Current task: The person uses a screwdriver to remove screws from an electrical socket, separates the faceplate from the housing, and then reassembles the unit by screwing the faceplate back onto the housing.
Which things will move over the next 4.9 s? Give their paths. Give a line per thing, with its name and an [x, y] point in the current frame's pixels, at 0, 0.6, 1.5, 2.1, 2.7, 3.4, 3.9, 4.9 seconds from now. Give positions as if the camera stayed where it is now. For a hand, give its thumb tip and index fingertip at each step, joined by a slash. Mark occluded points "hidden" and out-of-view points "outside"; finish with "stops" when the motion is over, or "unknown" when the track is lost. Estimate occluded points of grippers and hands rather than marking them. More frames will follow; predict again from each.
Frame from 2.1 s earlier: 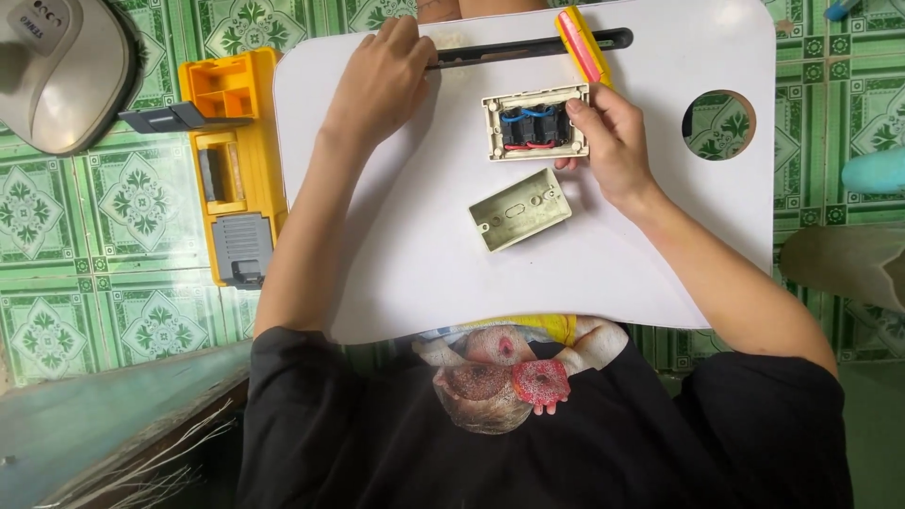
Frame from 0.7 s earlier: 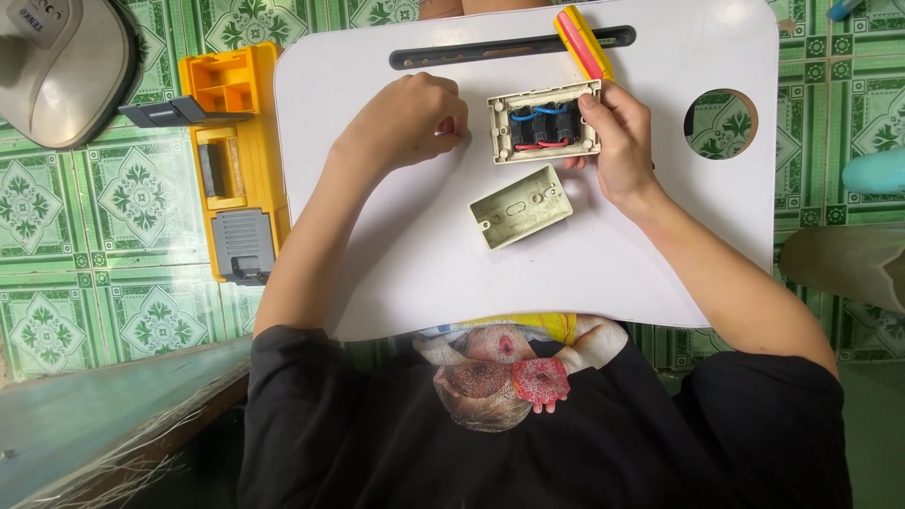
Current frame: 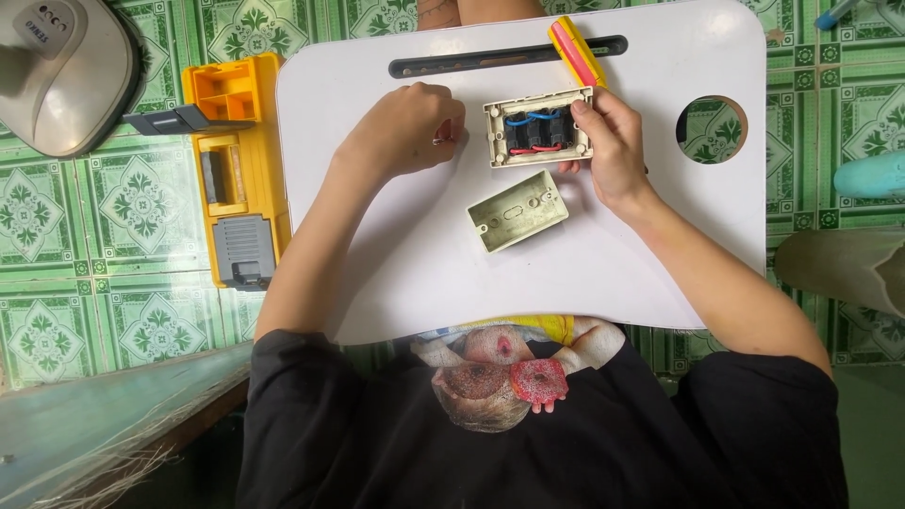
socket faceplate with red and blue wires: [539, 127] [535, 128] [484, 94] [518, 153] [524, 167] [525, 172] [531, 178] [524, 180]
cream plastic housing box: [518, 211] [518, 211] [518, 211] [644, 58] [633, 53] stops
yellow and red screwdriver: [577, 54] [577, 54] [577, 54] [577, 54] [577, 54] [577, 54] [576, 81] [620, 148]
left hand: [445, 141]/[452, 142] [500, 170]/[496, 98] [479, 125]/[446, 83] [511, 176]/[501, 137] [523, 188]/[520, 140] [519, 185]/[524, 150] [502, 181]/[534, 152] [535, 203]/[545, 173]
right hand: [575, 105]/[565, 111] [575, 115]/[560, 105] [534, 167]/[523, 152] [702, 50]/[698, 45] [677, 44]/[676, 45] [592, 115]/[606, 88] [590, 131]/[598, 90] [570, 178]/[596, 129]

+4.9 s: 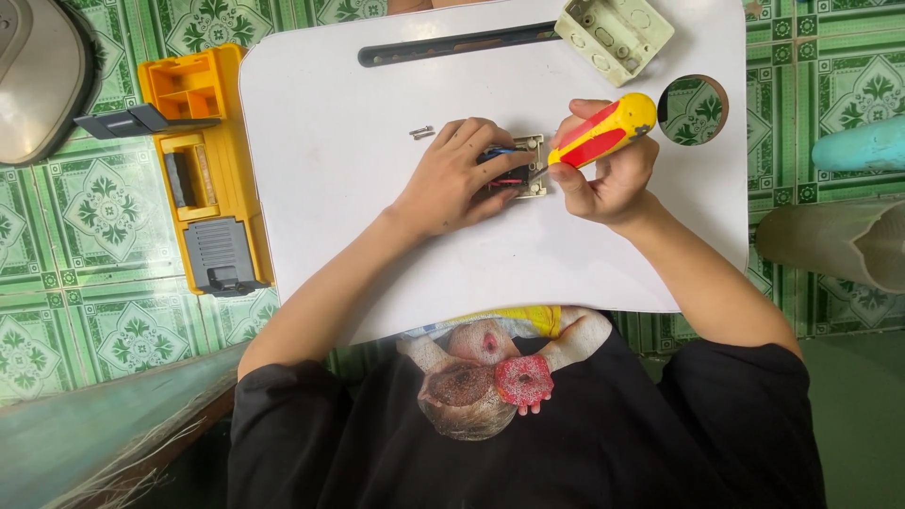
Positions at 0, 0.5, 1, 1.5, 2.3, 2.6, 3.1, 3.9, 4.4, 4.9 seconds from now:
yellow and red screwdriver: [604, 133] [591, 133] [558, 180] [551, 160] [532, 182] [544, 141] [556, 150] [565, 147] [555, 165] [549, 145]
left hand: [519, 191]/[527, 159] [518, 190]/[522, 177] [525, 186]/[516, 174] [524, 186]/[520, 172] [529, 197]/[524, 165] [522, 188]/[527, 163] [520, 190]/[526, 166] [523, 189]/[526, 167] [525, 188]/[512, 181] [522, 189]/[516, 179]
right hand: [553, 165]/[578, 112] [541, 167]/[568, 118] [533, 202]/[518, 171] [525, 188]/[521, 174] [526, 196]/[512, 174] [536, 176]/[535, 173] [531, 187]/[534, 181] [525, 191]/[528, 176] [525, 193]/[531, 194] [520, 185]/[536, 200]

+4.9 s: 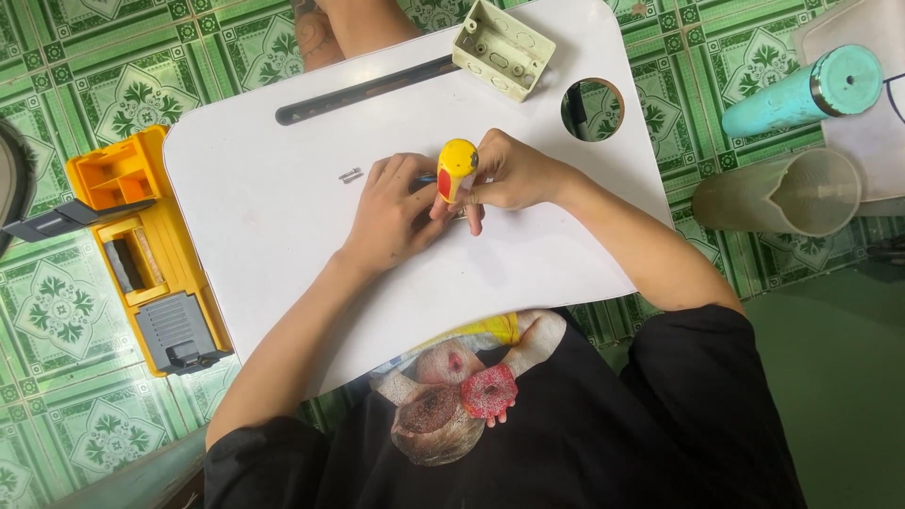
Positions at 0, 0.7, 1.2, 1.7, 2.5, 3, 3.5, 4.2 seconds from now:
yellow and red screwdriver: [455, 168] [458, 172] [444, 176] [486, 169] [468, 187] [465, 179] [430, 183] [436, 174]
right hand: [440, 209]/[458, 219] [445, 213]/[439, 177] [450, 206]/[428, 185] [451, 205]/[431, 172] [446, 211]/[428, 198] [439, 216]/[441, 208] [442, 220]/[447, 209] [445, 216]/[453, 208]

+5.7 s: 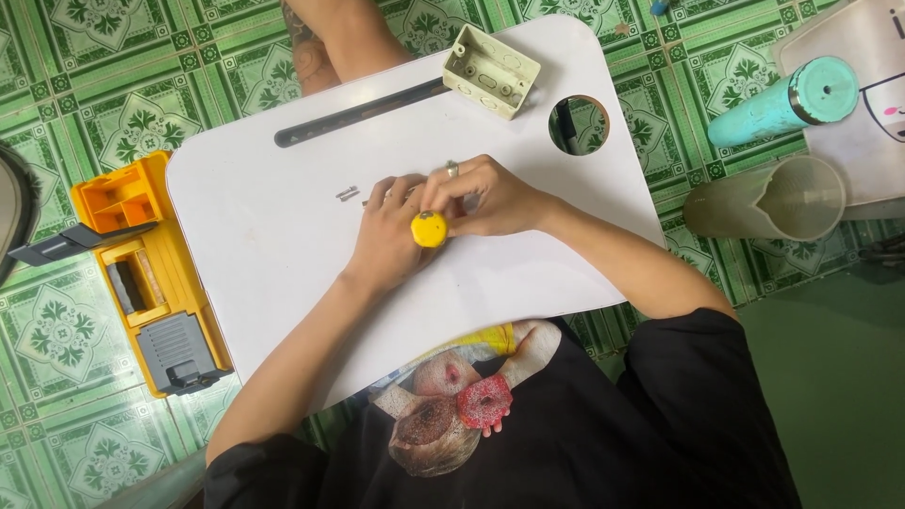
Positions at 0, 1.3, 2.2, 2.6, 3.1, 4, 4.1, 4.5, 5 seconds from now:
cream plastic housing box: [491, 71] [491, 71] [491, 71] [491, 71] [491, 71] [491, 71] [491, 71] [486, 75] [426, 165]
yellow and red screwdriver: [428, 229] [432, 179] [470, 178] [537, 86] [566, 55] [562, 54] [567, 49] [527, 58] [447, 143]
left hand: [447, 227]/[443, 204] [444, 224]/[436, 205] [437, 224]/[433, 213] [440, 216]/[432, 209] [450, 222]/[439, 221] [346, 199]/[346, 209] [342, 198]/[350, 205] [339, 190]/[341, 210] [342, 208]/[354, 212]
right hand: [430, 234]/[430, 229] [433, 221]/[436, 213] [438, 223]/[441, 216] [459, 147]/[458, 137] [532, 80]/[530, 74] [515, 75]/[536, 69] [519, 66]/[552, 69] [486, 119]/[526, 58] [459, 198]/[459, 154]

